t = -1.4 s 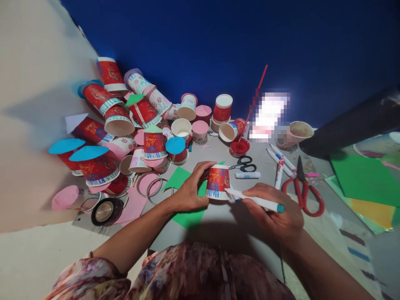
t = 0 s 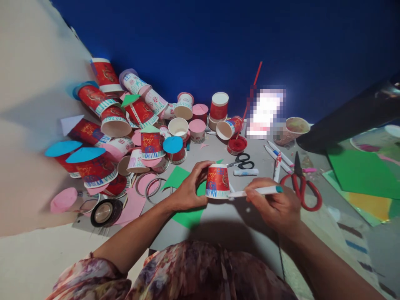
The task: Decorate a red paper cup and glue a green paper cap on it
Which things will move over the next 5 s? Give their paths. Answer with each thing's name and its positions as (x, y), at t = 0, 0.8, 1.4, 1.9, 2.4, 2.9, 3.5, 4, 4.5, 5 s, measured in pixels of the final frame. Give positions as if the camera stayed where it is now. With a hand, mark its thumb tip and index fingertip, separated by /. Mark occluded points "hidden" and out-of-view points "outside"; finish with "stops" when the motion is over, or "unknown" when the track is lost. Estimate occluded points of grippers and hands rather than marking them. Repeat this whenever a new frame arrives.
red paper cup: (217, 181) (220, 183) (217, 183) (217, 183) (218, 186) (219, 184) (218, 183) (219, 185) (220, 187) (216, 189)
white marker with teal end: (254, 193) (258, 191) (248, 196) (246, 203) (250, 201) (262, 195) (263, 193) (260, 196) (257, 195) (248, 205)
left hand: (210, 201)/(215, 166) (211, 202)/(218, 166) (221, 209)/(220, 163) (216, 203)/(219, 166) (217, 208)/(219, 170) (217, 209)/(215, 170) (215, 210)/(213, 169) (216, 211)/(215, 171) (219, 211)/(219, 172) (218, 211)/(222, 171)
right hand: (252, 187)/(249, 194) (250, 188)/(246, 194) (241, 193)/(235, 196) (239, 198)/(235, 201) (243, 200)/(239, 202) (253, 195)/(249, 200) (256, 192)/(254, 196) (253, 193)/(251, 197) (251, 194)/(248, 200) (241, 205)/(235, 205)

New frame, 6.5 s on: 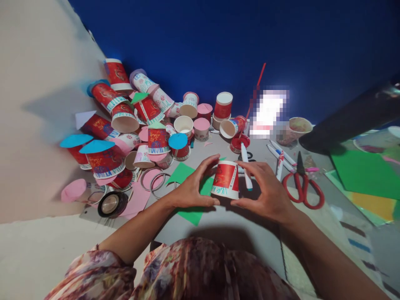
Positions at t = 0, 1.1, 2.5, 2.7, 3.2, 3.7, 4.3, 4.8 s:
white marker with teal end: (246, 167) (250, 198) (264, 191) (265, 189) (254, 192) (252, 190) (245, 192) (250, 193)
left hand: (224, 210)/(223, 159) (217, 199)/(222, 164) (220, 201)/(219, 164) (222, 202)/(219, 165) (227, 213)/(229, 162) (227, 202)/(245, 165) (222, 196)/(245, 165) (229, 197)/(232, 161)
right hand: (229, 200)/(235, 163) (242, 197)/(236, 196) (256, 188)/(252, 194) (256, 185)/(252, 190) (246, 191)/(241, 193) (244, 191)/(238, 190) (236, 194)/(231, 191) (241, 192)/(236, 192)

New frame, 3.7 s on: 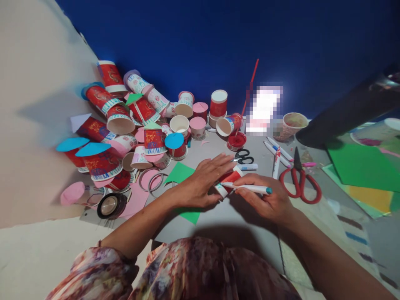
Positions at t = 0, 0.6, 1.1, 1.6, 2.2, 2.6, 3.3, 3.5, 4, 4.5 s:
red paper cup: (227, 180) (226, 176) (221, 174) (220, 175) (221, 179) (222, 178) (226, 177) (225, 176) (226, 174) (228, 174)
white marker with teal end: (247, 187) (241, 190) (246, 191) (245, 191) (244, 197) (249, 195) (258, 189) (260, 189) (268, 183) (275, 179)
left hand: (224, 199)/(240, 163) (219, 194)/(241, 163) (226, 195)/(228, 159) (224, 194)/(227, 161) (225, 195)/(230, 164) (228, 196)/(228, 163) (231, 197)/(225, 161) (231, 197)/(224, 160) stops
right hand: (239, 188)/(233, 188) (232, 192)/(226, 189) (236, 190)/(232, 189) (236, 191)/(231, 192) (236, 195)/(231, 197) (240, 191)/(236, 195) (249, 187)/(244, 191) (250, 187)/(246, 192) (257, 179)/(255, 187) (264, 175)/(262, 183)

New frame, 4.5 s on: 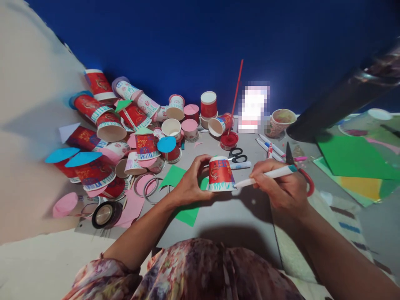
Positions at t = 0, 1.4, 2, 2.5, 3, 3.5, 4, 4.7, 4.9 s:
red paper cup: (221, 174) (220, 177) (220, 172) (213, 166) (213, 170) (213, 173) (216, 172) stops
white marker with teal end: (264, 177) (258, 180) (251, 161) (259, 160) (256, 179) (246, 187) (254, 185) (254, 181) (252, 181)
left hand: (220, 197)/(213, 161) (222, 198)/(217, 163) (220, 194)/(213, 158) (217, 184)/(205, 153) (211, 186)/(209, 156) (223, 189)/(212, 158) (217, 188)/(212, 159) stops
right hand: (254, 173)/(252, 181) (247, 178)/(244, 185) (244, 161)/(241, 154) (249, 159)/(247, 157) (242, 176)/(240, 178) (235, 184)/(233, 187) (241, 180)/(238, 183) stops

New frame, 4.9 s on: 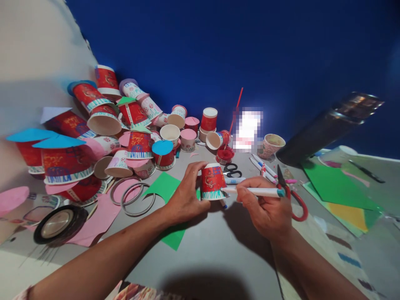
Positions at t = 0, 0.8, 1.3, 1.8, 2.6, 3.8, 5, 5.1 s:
red paper cup: (213, 181) (210, 181) (208, 185) (210, 186) (210, 190) stops
white marker with teal end: (254, 191) (259, 191) (247, 195) (251, 196) (244, 201) (243, 204) (250, 200) (249, 195)
left hand: (209, 200)/(210, 166) (209, 198)/(211, 164) (218, 203)/(214, 166) (219, 203)/(216, 167) (221, 206)/(216, 170) (221, 205)/(217, 171) (222, 206)/(215, 166) (223, 208)/(215, 164)
right hand: (239, 188)/(237, 192) (244, 186)/(242, 187) (235, 192)/(232, 197) (237, 191)/(234, 197) (231, 197)/(229, 202) (229, 200)/(226, 205) (235, 198)/(230, 194) (236, 193)/(231, 181)

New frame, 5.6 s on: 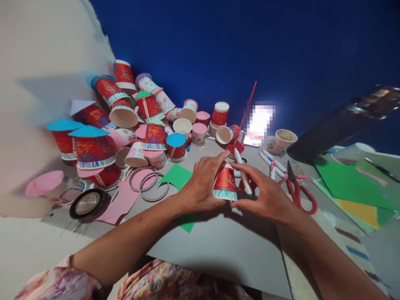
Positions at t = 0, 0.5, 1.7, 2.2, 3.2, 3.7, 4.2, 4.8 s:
red paper cup: (225, 182) (219, 169) (216, 174) (214, 176) (213, 180) stops
white marker with teal end: (242, 170) (250, 169) (257, 190) (251, 192) (249, 194) (246, 196) (243, 198) (242, 199)
left hand: (234, 201)/(231, 152) (218, 190)/(213, 152) (212, 191)/(216, 158) (216, 191)/(218, 161) (216, 197)/(217, 163) stops
right hand: (232, 200)/(231, 165) (236, 186)/(239, 159) (239, 190)/(233, 184) (236, 191)/(230, 186) (235, 193)/(229, 189) (231, 194)/(223, 190) (229, 197)/(221, 192) (226, 197)/(220, 195)

